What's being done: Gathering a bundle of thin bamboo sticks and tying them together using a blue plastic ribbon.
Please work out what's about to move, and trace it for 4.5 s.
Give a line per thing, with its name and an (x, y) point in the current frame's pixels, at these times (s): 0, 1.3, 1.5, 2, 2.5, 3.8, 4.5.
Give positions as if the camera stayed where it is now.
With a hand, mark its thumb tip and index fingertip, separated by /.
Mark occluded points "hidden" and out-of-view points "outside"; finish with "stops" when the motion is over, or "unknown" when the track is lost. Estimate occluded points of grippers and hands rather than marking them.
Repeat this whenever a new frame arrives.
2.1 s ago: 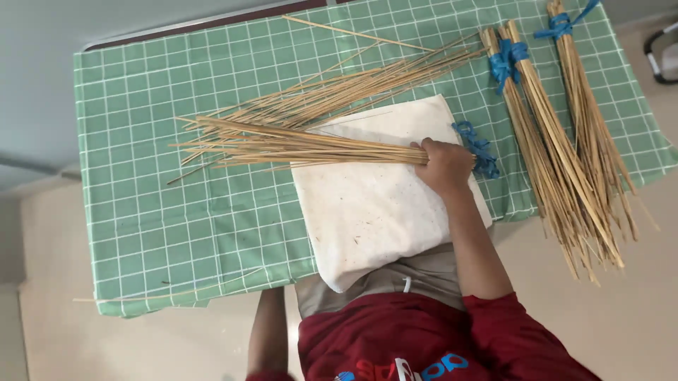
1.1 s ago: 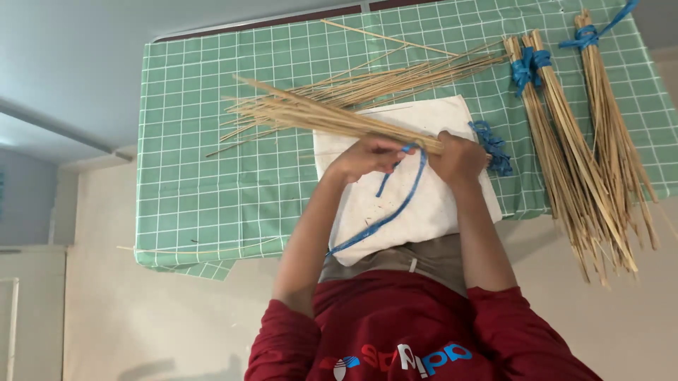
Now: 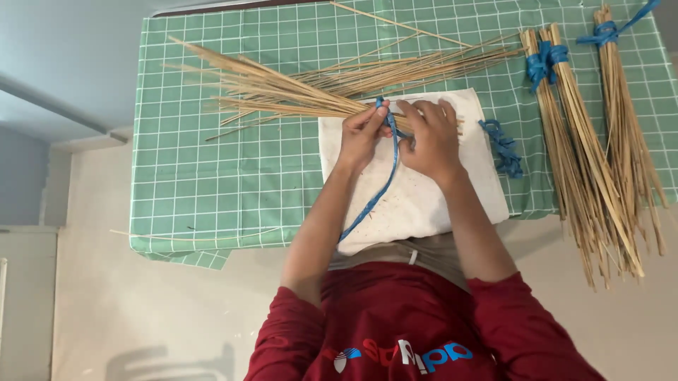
bundle of thin bamboo sticks: (318, 101) (318, 113) (316, 113) (315, 112) (317, 112) (298, 110) (292, 61)
long blue plastic ribbon: (383, 188) (442, 117) (433, 110) (402, 90) (418, 130) (491, 105) (491, 105)
left hand: (384, 111)/(385, 101) (373, 106)/(369, 94) (373, 106)/(371, 96) (372, 105)/(367, 95) (371, 104)/(365, 94) (362, 102)/(357, 91) (368, 121)/(323, 103)
right hand: (409, 136)/(401, 103) outside (496, 27)/(510, 1) (411, 176)/(389, 154) (407, 153)/(414, 159) (401, 150)/(416, 131) (400, 116)/(412, 126)

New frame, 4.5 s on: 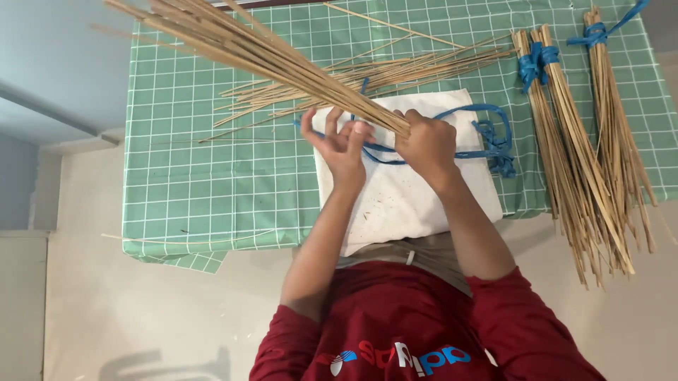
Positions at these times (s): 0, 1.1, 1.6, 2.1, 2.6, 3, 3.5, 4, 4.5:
bundle of thin bamboo sticks: (286, 66) (275, 122) (269, 118) (248, 110) (245, 109) (248, 111) (258, 127) (294, 145) (311, 140)
left hand: (364, 125)/(318, 108) (337, 112)/(345, 145) (347, 117)/(343, 148) (367, 128)/(356, 157) (385, 139)/(371, 166) (393, 141)/(379, 167) (384, 120)/(389, 157) (393, 126)/(407, 126) (364, 126)/(379, 128)
right hand: (395, 120)/(407, 130) (438, 131)/(420, 149) (454, 131)/(420, 141) (451, 134)/(411, 133) (450, 143)/(405, 141) (442, 144)/(413, 142) (439, 135)/(424, 150) (442, 113)/(432, 139) (434, 108)/(427, 136)

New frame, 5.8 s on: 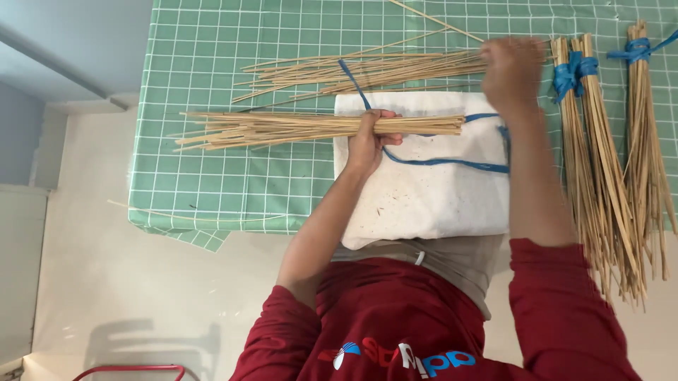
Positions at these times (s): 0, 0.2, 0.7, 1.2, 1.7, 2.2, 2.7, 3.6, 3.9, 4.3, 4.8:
bundle of thin bamboo sticks: (323, 127) (319, 128) (301, 125) (315, 129) (324, 127) (324, 128) (325, 124) (320, 127) (312, 122) (278, 119) (262, 133)
long blue plastic ribbon: (456, 161) (456, 161) (456, 161) (456, 161) (456, 161) (456, 161) (456, 161) (456, 161) (456, 161) (456, 161) (470, 171)
left hand: (376, 113)/(392, 115) (377, 111)/(394, 108) (387, 115)/(398, 110) (373, 113)/(383, 113) (375, 114)/(384, 116) (380, 115)/(389, 118) (392, 120)/(401, 128) (407, 126)/(413, 135) (396, 115)/(401, 126) (324, 91)/(335, 100) (316, 100)/(325, 107)
right hand: (492, 54)/(481, 54) (519, 38)/(508, 41) (407, 118)/(405, 115) (506, 114)/(521, 104) (483, 116)/(488, 113) (486, 119)/(475, 103) (461, 120)/(446, 135) (466, 121)/(470, 134) (469, 110)/(464, 110) (436, 109)/(435, 98) (447, 84)/(425, 85)

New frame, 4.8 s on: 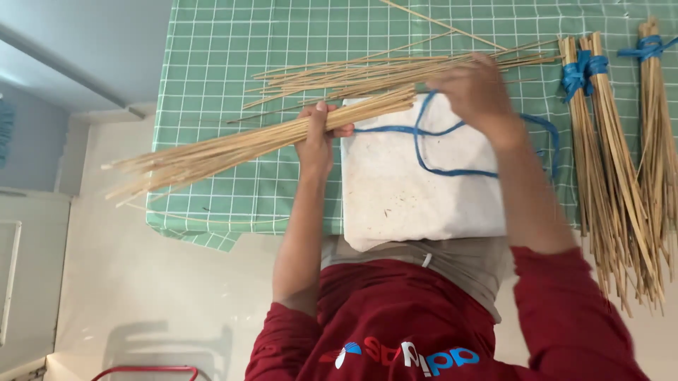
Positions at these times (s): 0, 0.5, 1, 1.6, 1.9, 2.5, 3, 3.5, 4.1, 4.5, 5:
bundle of thin bamboo sticks: (270, 139) (319, 150) (320, 158) (313, 166) (315, 153) (322, 141) (324, 144) (318, 144) (322, 147) (323, 147) (344, 162)
long blue plastic ribbon: (477, 173) (480, 177) (484, 190) (481, 191) (450, 175) (496, 115) (501, 114) (500, 115) (504, 114) (506, 115) (496, 165)
left hand: (322, 105)/(331, 112) (395, 124)/(400, 132) (397, 130)/(407, 137) (410, 129)/(416, 136) (402, 126)/(410, 135) (401, 123)/(412, 134) (398, 123)/(407, 134) (400, 125)/(408, 136) (399, 126)/(408, 137) (398, 126)/(407, 138) (389, 124)/(400, 133)
right hand: (452, 86)/(430, 88) (440, 81)/(439, 92) (428, 133)/(421, 136) (417, 155)/(413, 129) (417, 167)/(413, 125) (441, 160)/(422, 136) (426, 141)/(428, 140) (426, 156)/(425, 142) (432, 156)/(422, 135) (423, 156)/(425, 135) (424, 143)/(423, 117)

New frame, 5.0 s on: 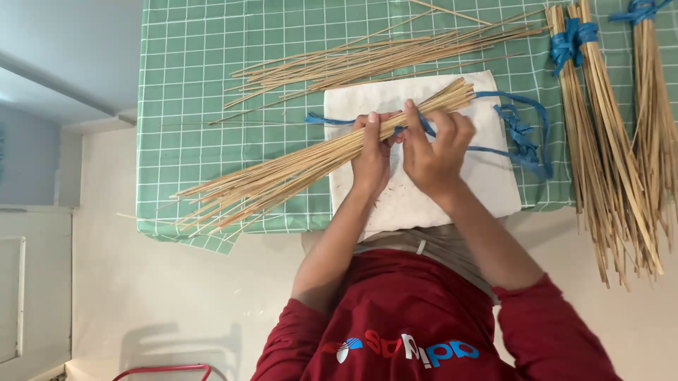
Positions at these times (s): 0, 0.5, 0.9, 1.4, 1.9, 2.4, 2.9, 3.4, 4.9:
bundle of thin bamboo sticks: (328, 157) (330, 155) (327, 159) (346, 149) (337, 136) (344, 135) (306, 154) (330, 134) (314, 131)
long blue plastic ribbon: (482, 149) (477, 168) (479, 170) (479, 170) (477, 170) (416, 132) (413, 106) (392, 121) (392, 113)
crumpled clump of blue ribbon: (519, 132) (519, 132) (519, 132) (519, 132) (519, 132) (522, 112) (525, 88) (502, 82) (502, 82)
left hand: (372, 114)/(384, 122) (373, 114)/(385, 125) (383, 113)/(394, 128) (406, 119)/(396, 127) (400, 114)/(385, 122) (396, 128)/(379, 130) (400, 116)/(382, 121) (376, 113)/(361, 121) (373, 103)/(363, 108)
right hand: (407, 132)/(404, 104) (410, 127)/(408, 114) (418, 119)/(416, 116) (417, 123)/(435, 126) (408, 132)/(427, 135) (420, 138)/(425, 141) (402, 124)/(418, 134) (429, 121)/(425, 115) (401, 150)/(400, 157)

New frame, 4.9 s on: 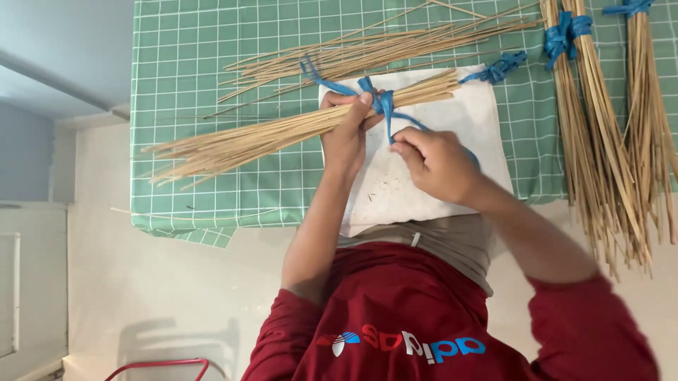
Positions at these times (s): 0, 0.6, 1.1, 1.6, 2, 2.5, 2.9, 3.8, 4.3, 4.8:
bundle of thin bamboo sticks: (307, 125) (299, 136) (315, 129) (294, 131) (286, 133) (292, 132) (287, 118) (270, 120) (324, 134) (280, 121)
long blue plastic ribbon: (385, 106) (408, 142) (400, 149) (382, 118) (390, 147) (388, 120) (406, 148) (390, 120) (381, 149) (400, 134)
left hand: (366, 96)/(356, 101) (401, 137)/(385, 135) (386, 134)/(370, 133) (364, 107)/(354, 112) (379, 139)/(363, 137) (370, 109)/(355, 115) (395, 138)/(377, 133) (380, 113)/(363, 116) (371, 133)/(353, 131) (390, 125)/(374, 125)
right hand: (394, 143)/(393, 150) (422, 146)/(431, 147) (404, 148)/(413, 158) (388, 159)/(381, 164) (411, 120)/(417, 114) (392, 155)/(390, 150) (438, 101)/(446, 114) (404, 120)/(406, 125) (387, 149)/(393, 155) (400, 119)/(409, 118)

